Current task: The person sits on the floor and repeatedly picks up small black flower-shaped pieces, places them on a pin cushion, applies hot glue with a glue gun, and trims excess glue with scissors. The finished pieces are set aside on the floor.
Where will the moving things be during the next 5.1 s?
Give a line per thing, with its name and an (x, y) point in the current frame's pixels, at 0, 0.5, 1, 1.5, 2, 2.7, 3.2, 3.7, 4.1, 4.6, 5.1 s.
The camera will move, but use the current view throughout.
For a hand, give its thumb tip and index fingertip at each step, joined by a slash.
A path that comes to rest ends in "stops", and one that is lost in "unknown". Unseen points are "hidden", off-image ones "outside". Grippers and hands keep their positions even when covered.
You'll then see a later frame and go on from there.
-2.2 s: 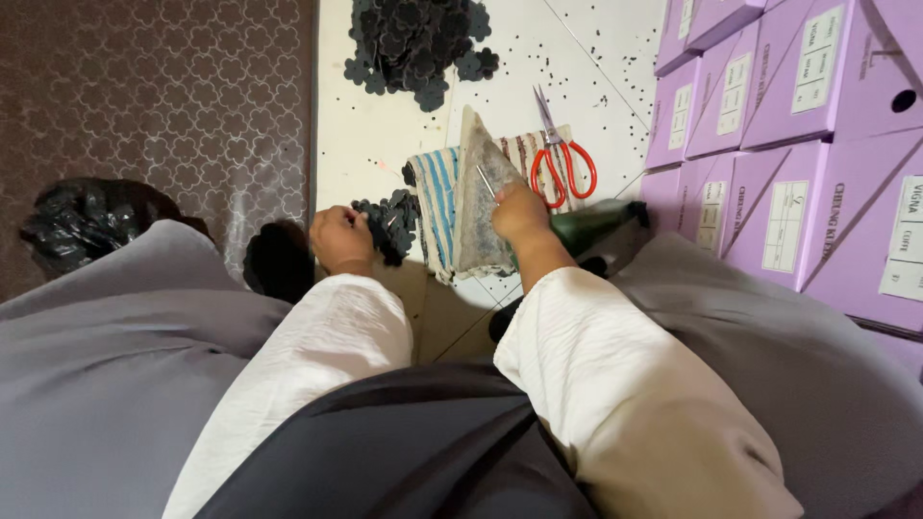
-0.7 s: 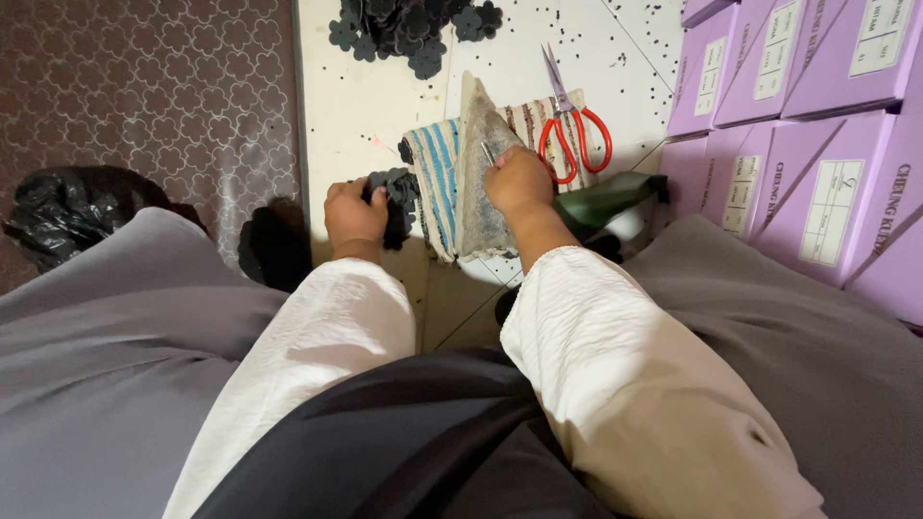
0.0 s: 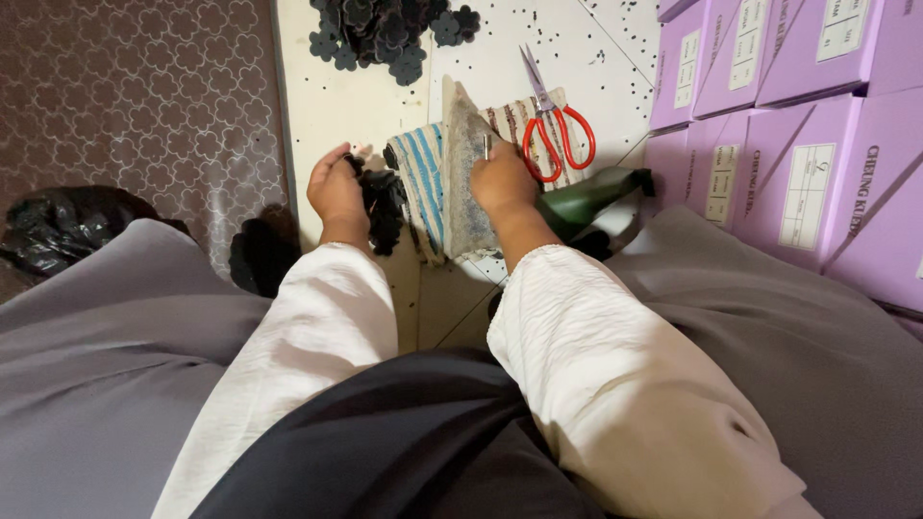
thin metal hole punch: (487, 147) (483, 121) (497, 103) (501, 107) (505, 116) (504, 112) (504, 110) (492, 123) (490, 121) (490, 119) (481, 121)
black flower-shaped piece: (353, 163) (416, 129) (467, 117) (461, 81) (465, 119) (462, 114) (468, 116) stops
left hand: (349, 163)/(346, 146) (411, 132)/(409, 135) (460, 106)/(465, 112) (456, 98)/(455, 90) (455, 121)/(445, 115) (457, 121)/(453, 103) (457, 122)/(451, 120) (467, 129)/(443, 114) (464, 129)/(448, 113) (465, 149)/(456, 104) (474, 128)/(471, 104)
right hand: (483, 160)/(494, 156) (472, 140)/(463, 136) (473, 124)/(471, 129) (507, 121)/(506, 112) (503, 120)/(508, 117) (508, 111)/(506, 105) (508, 111)/(506, 104) (495, 122)/(495, 117) (489, 124)/(489, 118) stops

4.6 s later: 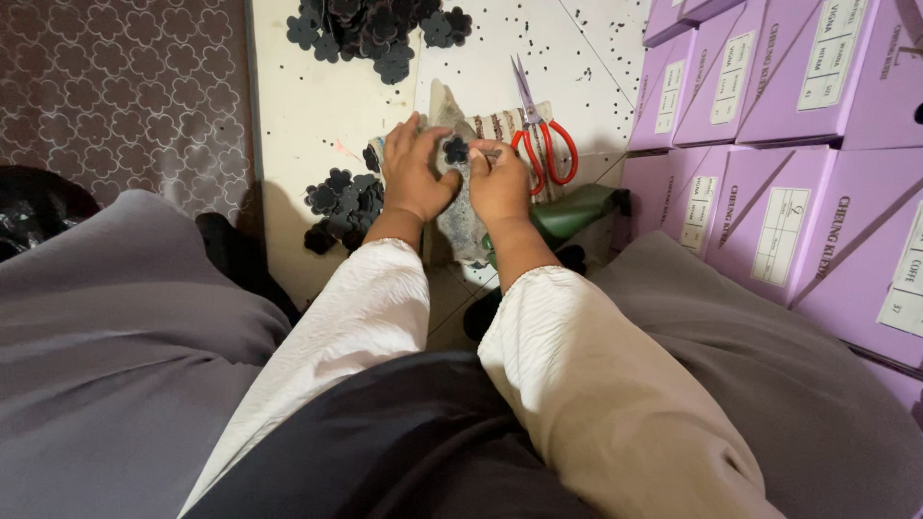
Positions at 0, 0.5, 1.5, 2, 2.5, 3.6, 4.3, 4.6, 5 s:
thin metal hole punch: (477, 150) (469, 153) (469, 141) (480, 150) (481, 162) hidden (493, 181) stops
green plastic shoe last: (570, 216) (570, 216) (570, 216) (570, 216) (567, 230) (496, 194) (546, 157) (500, 213) (531, 183)
left hand: (452, 176)/(446, 133) (464, 160)/(462, 138) (463, 153)/(464, 128) (477, 156)/(474, 146) (480, 166)/(479, 155) (483, 172)/(484, 166) (487, 185)/(487, 179) stops
right hand: (472, 153)/(474, 148) (469, 155)/(471, 149) (462, 156)/(479, 140) (556, 173)/(606, 164) (539, 199)/(556, 215) (482, 229)/(523, 170) (514, 198)/(594, 163) (492, 246)/(538, 195) (490, 215)/(554, 175)

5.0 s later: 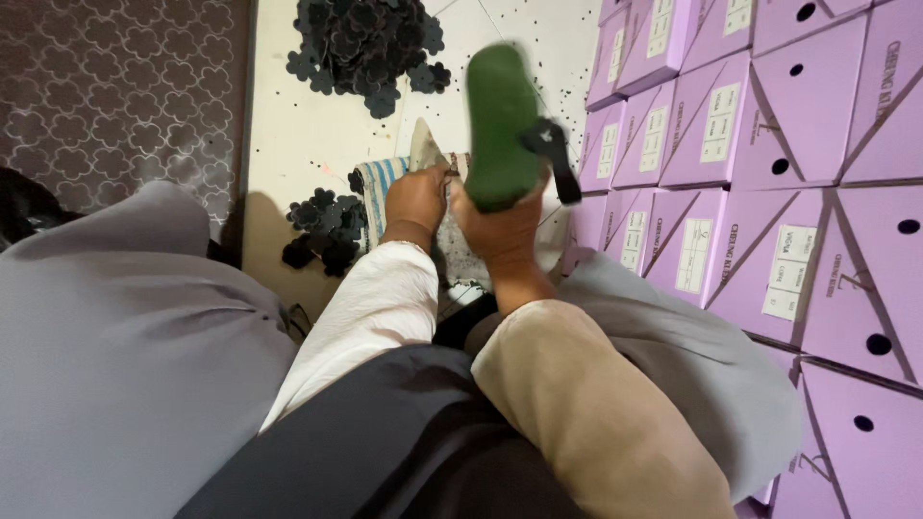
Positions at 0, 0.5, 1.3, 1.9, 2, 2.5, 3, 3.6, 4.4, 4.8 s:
thin metal hole punch: (450, 173) (449, 176) (449, 179) (446, 180) (445, 182) (444, 192) (439, 169) (443, 171) (465, 160) (483, 187)
green plastic shoe last: (503, 136) (535, 115) (479, 193) (511, 238) (531, 241) stops
black flower-shaped piece: hidden hidden hidden hidden hidden (432, 188) (422, 155) (434, 156) (392, 141) (372, 123)
left hand: (442, 180)/(442, 176) (440, 181)/(442, 179) (439, 185)/(439, 183) (442, 187)/(441, 179) (442, 187)/(442, 180) (418, 195)/(421, 177) (425, 162)/(417, 152) (432, 162)/(425, 157) (397, 144)/(391, 132) (377, 116)/(376, 116)
right hand: (453, 187)/(515, 149) (475, 169)/(534, 144) (457, 221)/(502, 180) (510, 217)/(572, 225) (489, 200)/(525, 170) (446, 195)/(448, 185) (449, 184)/(446, 174) (455, 175)/(448, 190) (469, 176)/(450, 190) (490, 196)/(469, 205)

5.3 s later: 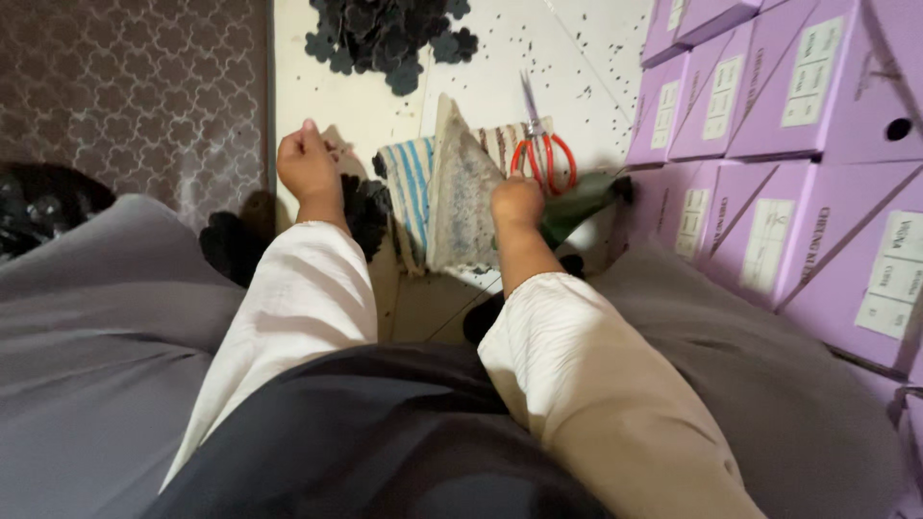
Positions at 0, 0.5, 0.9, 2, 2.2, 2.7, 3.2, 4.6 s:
thin metal hole punch: (522, 172) (516, 173) (510, 171) (487, 168) (487, 171) (487, 169) (479, 170) (478, 167)
black flower-shaped piece: hidden (340, 185) (324, 166) (467, 173) (467, 173) (465, 173) (470, 173) hidden
left hand: (308, 116)/(316, 126) (356, 190)/(338, 180) (331, 154)/(327, 148) (462, 177)/(438, 170) (462, 176)/(438, 169) (444, 169)/(431, 166) (464, 180)/(467, 169) (481, 170)/(478, 165)
right hand: (514, 171)/(512, 186) (516, 173)/(517, 186) (506, 171)/(504, 181) (505, 159)/(500, 159) (497, 162)/(493, 166) (487, 168)/(487, 167) (487, 166)/(489, 165) (550, 191)/(557, 210)

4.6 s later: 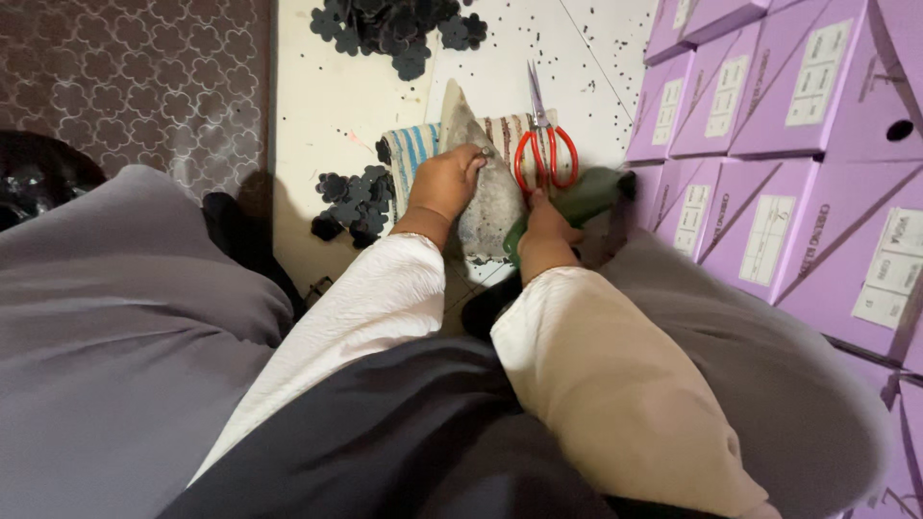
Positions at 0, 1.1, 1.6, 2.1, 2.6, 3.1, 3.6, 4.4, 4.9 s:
thin metal hole punch: (480, 156) (489, 150) (489, 153) (489, 155) (489, 157) (489, 159) (480, 160) (470, 182) (480, 161)
green plastic shoe last: (573, 206) (516, 137) (518, 149) (509, 156) (504, 161) (574, 208) stops
black flower-shaped piece: hidden hidden hidden hidden hidden hidden hidden (470, 173) (475, 155)
left hand: (483, 159)/(480, 154) (483, 155)/(484, 151) (486, 157)/(486, 153) (483, 163)/(485, 160) (482, 161)/(479, 162) (485, 165)/(479, 165) (479, 164)/(481, 158) (463, 173)/(470, 155) (469, 155)/(472, 145)
right hand: (547, 183)/(552, 203) (491, 194)/(548, 143) (490, 199)/(546, 152) (486, 208)/(537, 168) (485, 208)/(529, 179) (543, 185)/(554, 204) (475, 167)/(478, 148) (472, 209)/(477, 191) (472, 170)/(481, 165)

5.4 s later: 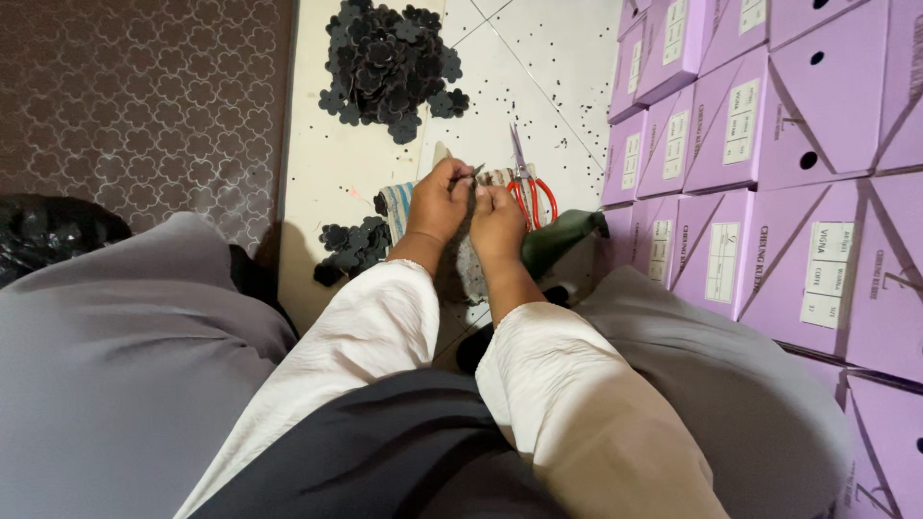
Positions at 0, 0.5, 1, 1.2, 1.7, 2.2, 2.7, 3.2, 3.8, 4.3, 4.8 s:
thin metal hole punch: (480, 183) (481, 185) (478, 180) (474, 181) (494, 188) (481, 180) (486, 181) (489, 186) (511, 199) (502, 213) (497, 216)
black flower-shaped piece: (475, 172) (476, 166) (472, 170) (468, 168) (446, 153) (459, 177) (469, 182) (463, 181) (416, 165) hidden hidden
left hand: (468, 180)/(466, 169) (469, 167)/(471, 160) (466, 176)/(462, 165) (460, 174)/(455, 166) (443, 156)/(438, 153) (450, 182)/(452, 181) (455, 181)/(460, 185) (457, 172)/(460, 182) (415, 166)/(412, 162) (333, 164)/(332, 166) (371, 251)/(360, 232)
right hand: (480, 189)/(482, 192) (479, 189)/(484, 187) (476, 183)/(482, 184) (476, 182)/(473, 190) (481, 194)/(478, 195) (462, 185)/(456, 184) (468, 185)/(466, 189) (471, 191)/(470, 194) (495, 204)/(494, 200) (486, 223)/(482, 220) (488, 227)/(483, 225)

